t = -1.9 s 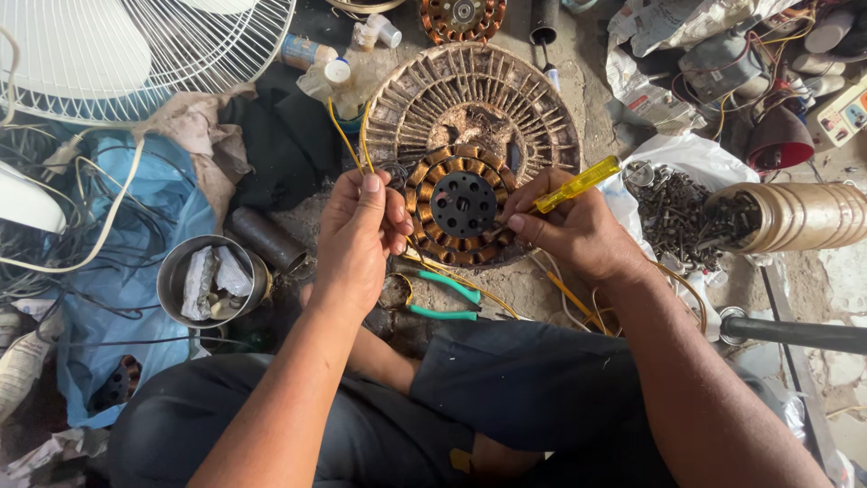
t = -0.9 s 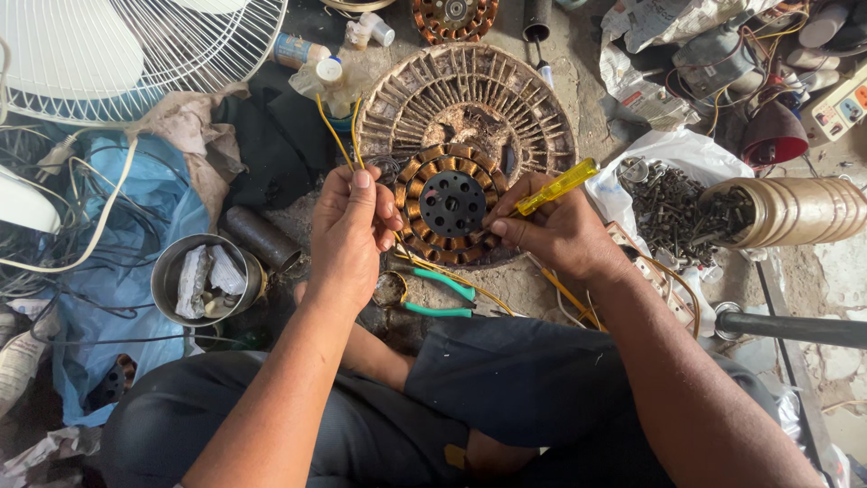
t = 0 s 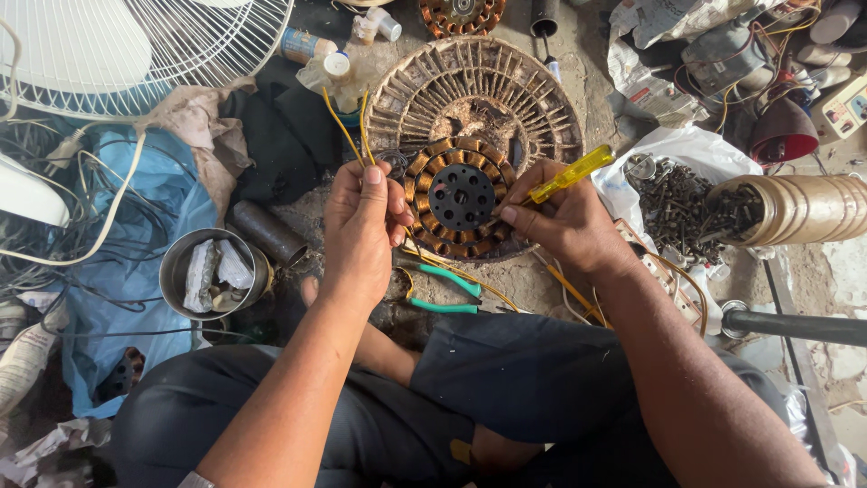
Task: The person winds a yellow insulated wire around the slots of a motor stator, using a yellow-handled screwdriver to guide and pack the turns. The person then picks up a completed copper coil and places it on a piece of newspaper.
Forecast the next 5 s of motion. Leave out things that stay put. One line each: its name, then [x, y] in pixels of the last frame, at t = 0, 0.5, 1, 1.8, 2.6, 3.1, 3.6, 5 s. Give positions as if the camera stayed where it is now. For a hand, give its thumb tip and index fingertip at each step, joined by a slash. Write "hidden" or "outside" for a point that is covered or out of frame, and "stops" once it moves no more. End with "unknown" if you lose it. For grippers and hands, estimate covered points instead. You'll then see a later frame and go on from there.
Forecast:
yellow-handled screwdriver: [558, 182] [558, 177] [565, 184] [569, 315] [646, 219] stops
yellow insulated wire: [370, 164] [369, 161] [373, 163] [405, 285] [440, 256] [440, 256] [438, 255] [425, 268]
left hand: [374, 167]/[387, 174] [375, 167]/[389, 172] [377, 166]/[392, 174] [427, 299]/[446, 299] [441, 271]/[432, 263] [439, 271]/[430, 263] [437, 268]/[427, 263] [420, 281]/[410, 273]
right hand: [508, 214]/[514, 202] [507, 213]/[517, 197] [514, 215]/[521, 203] [545, 313]/[537, 285] [610, 224]/[601, 220] stops

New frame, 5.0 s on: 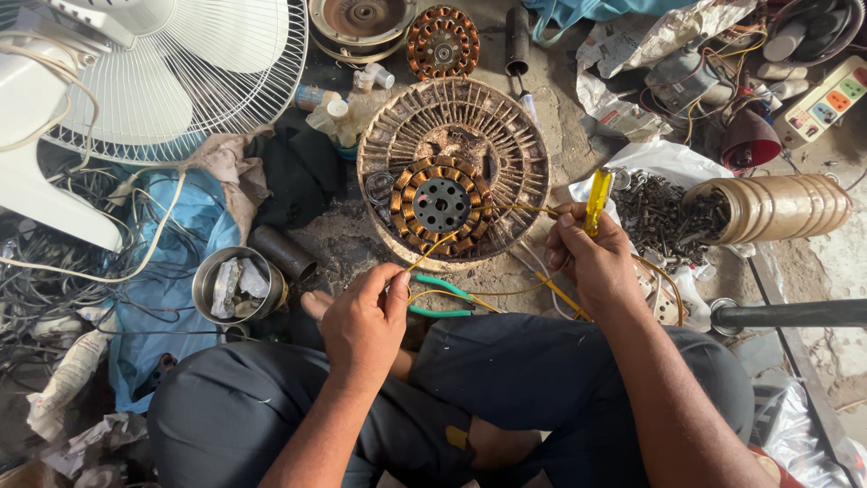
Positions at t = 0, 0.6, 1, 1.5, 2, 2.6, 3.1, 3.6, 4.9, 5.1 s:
yellow-handled screwdriver: [596, 209] [660, 217] [593, 231] [584, 232] stops
yellow insulated wire: [409, 268] [382, 268] [397, 319] [422, 305] [417, 308] [424, 305] [452, 305] stops
left hand: [404, 276]/[395, 272] [379, 274]/[376, 268] [392, 331]/[403, 326] [417, 311]/[422, 304] [413, 314]/[417, 307] [420, 311]/[422, 303] [450, 311]/[453, 305] [447, 315]/[451, 307] stops
right hand: [565, 219]/[561, 215] [623, 220]/[606, 217] [565, 249]/[559, 245] [556, 246]/[550, 248] stops

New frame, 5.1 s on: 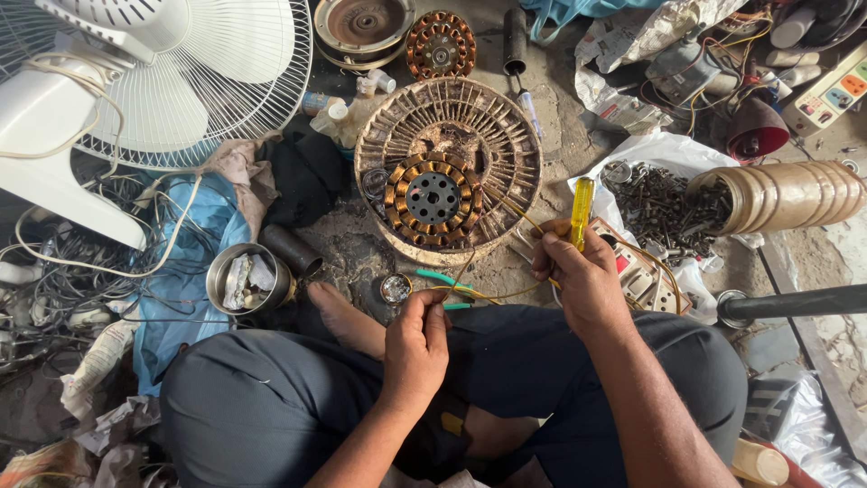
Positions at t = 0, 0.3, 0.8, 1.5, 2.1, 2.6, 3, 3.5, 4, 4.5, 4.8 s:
yellow-handled screwdriver: [580, 218] [579, 218] [580, 219] [584, 223] [602, 216] [604, 218] [576, 233] [566, 236] [466, 348] [461, 353] [488, 319]
yellow insulated wire: [444, 298] [445, 298] [443, 298] [443, 297] [441, 298] [414, 303] [403, 303] [403, 304] [409, 311] [372, 304] [348, 244]
left hand: [440, 305]/[444, 296] [441, 305]/[444, 296] [439, 305]/[443, 296] [439, 307]/[441, 298] [436, 308]/[438, 301] [409, 310]/[411, 296] [396, 313]/[399, 299] [398, 314]/[398, 301] [411, 329]/[421, 320] [375, 314]/[388, 310] [346, 251]/[356, 245]
right hand: [551, 236]/[544, 233] [551, 237]/[544, 232] [551, 237]/[544, 234] [559, 243]/[552, 237] [570, 234]/[562, 230] [568, 243]/[562, 236] [549, 266]/[537, 265] [544, 270]/[532, 269] [443, 356]/[436, 344] [443, 355]/[438, 344] [463, 328]/[460, 317]

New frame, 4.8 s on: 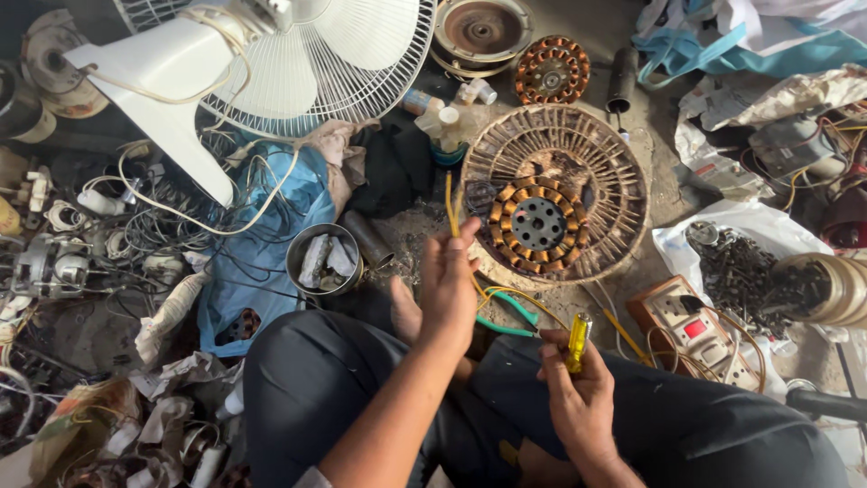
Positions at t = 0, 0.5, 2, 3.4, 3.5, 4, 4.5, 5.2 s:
yellow-handled screwdriver: [576, 346] [565, 338] [646, 173] [617, 275] [620, 274] [764, 351] [683, 329] [623, 287]
yellow insulated wire: [455, 235] [457, 232] [418, 226] [468, 237] [469, 236] [472, 234] [483, 236] [487, 241]
copper-wound motor stator with dark hub: [538, 224] [538, 224] [538, 224] [538, 224] [538, 224] [538, 224] [538, 224] [574, 228]
left hand: [452, 242]/[461, 237] [454, 235]/[466, 230] [420, 229]/[432, 225] [467, 239]/[478, 236] [467, 239]/[479, 235] [468, 240]/[481, 233] [480, 239]/[490, 236] [485, 245]/[494, 235]
right hand: [547, 348]/[544, 335] [538, 343]/[536, 330] [619, 196]/[598, 214] [568, 272]/[584, 269] [566, 272]/[581, 269] [736, 302]/[716, 302] [640, 301]/[640, 294] [606, 312]/[612, 261]

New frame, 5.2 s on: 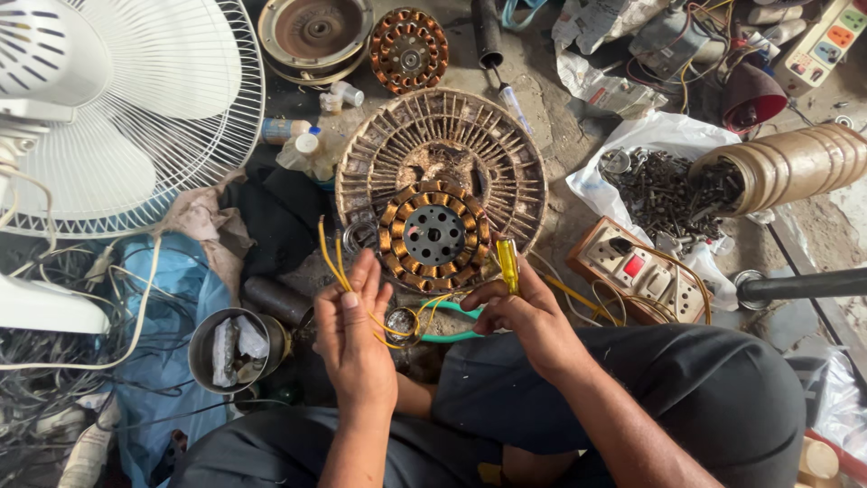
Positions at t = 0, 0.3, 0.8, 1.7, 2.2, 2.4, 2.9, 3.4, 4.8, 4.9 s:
yellow-handled screwdriver: [508, 268] [497, 273] [457, 331] [438, 380] [445, 379] [445, 374] [443, 428] [482, 429] [472, 433] [473, 433]
yellow insulated wire: [349, 290] [356, 282] [311, 249] [294, 355] [286, 349] [261, 336] [282, 268] [273, 258] [284, 256] [286, 255]
copper-wound motor stator with dark hub: [433, 235] [424, 234] [419, 268] stops
left hand: [348, 296]/[355, 280] [356, 288]/[367, 275] [310, 252]/[322, 245] [299, 371]/[311, 354] [286, 353]/[301, 342] [260, 343]/[277, 331] [279, 272]/[292, 272] [273, 259]/[284, 265] [286, 259]/[298, 261] [285, 259]/[299, 261]
right hand: [500, 302]/[490, 245] [489, 311]/[478, 251] [444, 359]/[433, 327] [453, 389]/[456, 376] [459, 388]/[463, 370] [460, 385]/[467, 366] [453, 428]/[437, 410] [449, 429]/[461, 411] [439, 437]/[444, 420] [439, 437]/[446, 420]

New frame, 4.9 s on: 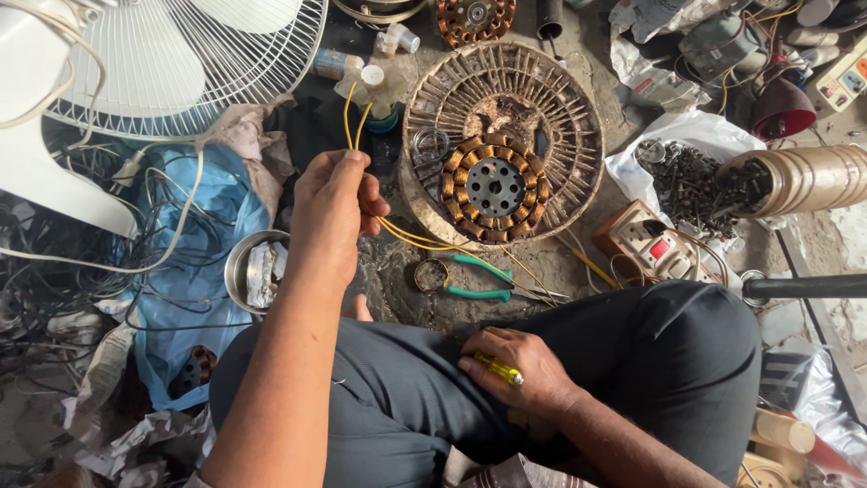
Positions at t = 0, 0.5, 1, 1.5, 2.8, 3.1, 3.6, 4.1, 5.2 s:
yellow-handled screwdriver: [497, 367] [495, 369] [494, 369] [522, 315] [609, 262] [597, 231] [647, 224] [607, 280] [518, 388]
yellow insulated wire: [355, 150] [356, 152] [355, 151] [356, 150] [408, 171] stops
left hand: [355, 153]/[366, 161] [356, 153]/[367, 162] [356, 153]/[367, 161] [358, 151]/[368, 160] [406, 174]/[416, 180] stops
right hand: [464, 366]/[470, 353] [462, 369]/[468, 355] [462, 368]/[468, 356] [496, 290]/[501, 273] [569, 257]/[568, 250] [545, 229]/[550, 221] [603, 193]/[596, 183] [536, 262]/[555, 249] [470, 369]/[473, 348]

